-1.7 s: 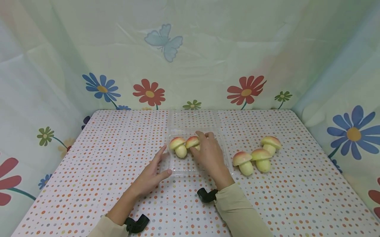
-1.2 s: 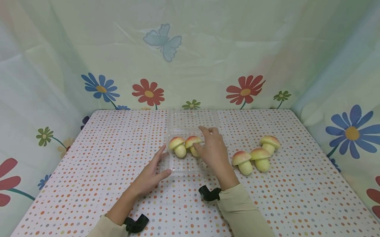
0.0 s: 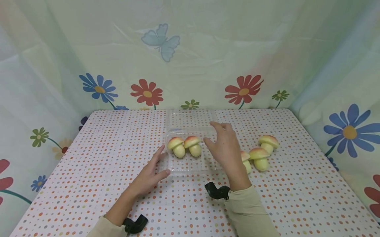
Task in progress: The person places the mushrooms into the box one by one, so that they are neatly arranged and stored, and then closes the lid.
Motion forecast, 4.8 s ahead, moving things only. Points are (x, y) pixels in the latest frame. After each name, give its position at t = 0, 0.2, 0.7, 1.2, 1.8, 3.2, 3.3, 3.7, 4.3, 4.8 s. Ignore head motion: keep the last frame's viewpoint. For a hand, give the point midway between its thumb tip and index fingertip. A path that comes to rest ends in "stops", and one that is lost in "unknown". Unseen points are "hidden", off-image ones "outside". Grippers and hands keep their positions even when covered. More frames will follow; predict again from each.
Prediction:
yellow toy mushroom with red cap: (245, 161) (245, 161) (245, 161) (245, 161) (245, 161) (239, 160) (239, 159) (238, 154) (238, 146) (238, 138)
right hand: (217, 130) (219, 130) (232, 131) (242, 138) (243, 152) (244, 151) (244, 150) (244, 146) (246, 137) (246, 131)

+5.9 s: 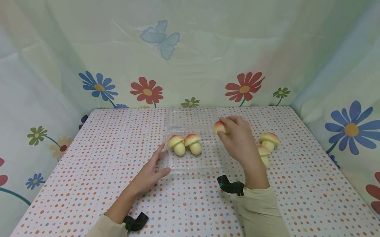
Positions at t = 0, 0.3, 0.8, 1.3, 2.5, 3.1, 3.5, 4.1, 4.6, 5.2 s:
yellow toy mushroom with red cap: (221, 130) (217, 133) (212, 136) (210, 139) (209, 142) stops
right hand: (228, 126) (223, 128) (218, 132) (216, 134) (213, 137) (215, 138) (219, 132) (229, 129) (237, 128) (251, 125)

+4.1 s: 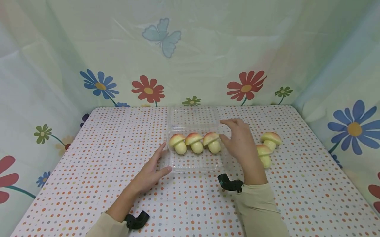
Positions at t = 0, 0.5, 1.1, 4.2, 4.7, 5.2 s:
yellow toy mushroom with red cap: (271, 140) (271, 140) (271, 140) hidden (274, 134) (265, 128)
right hand: (230, 128) (239, 127) (253, 124) unknown

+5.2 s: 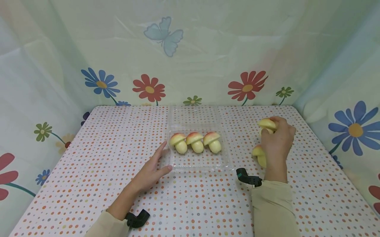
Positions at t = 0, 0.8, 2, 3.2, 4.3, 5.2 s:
yellow toy mushroom with red cap: (267, 128) (256, 126) (238, 122) (213, 128) (192, 150) (189, 156)
right hand: (279, 123) (267, 121) (248, 118) (221, 125) (197, 147) (195, 154)

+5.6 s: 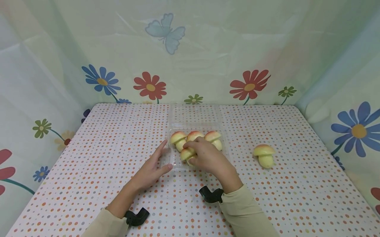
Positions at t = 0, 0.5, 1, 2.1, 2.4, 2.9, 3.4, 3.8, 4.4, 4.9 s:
right hand: (195, 155) (197, 152) (199, 149) (223, 136) (231, 134) (244, 132) (254, 136) (263, 140) (276, 145) (269, 148)

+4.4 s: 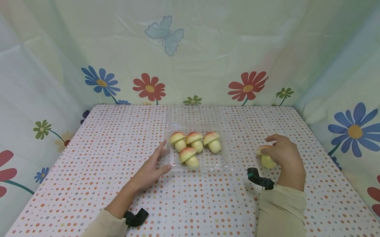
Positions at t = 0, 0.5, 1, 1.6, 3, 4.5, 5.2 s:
yellow toy mushroom with red cap: (266, 157) (262, 155) (261, 154) (261, 146) (251, 133) (233, 131) (221, 138)
right hand: (274, 146) (267, 149) (266, 146) (269, 135) (257, 123) (238, 123) (225, 131)

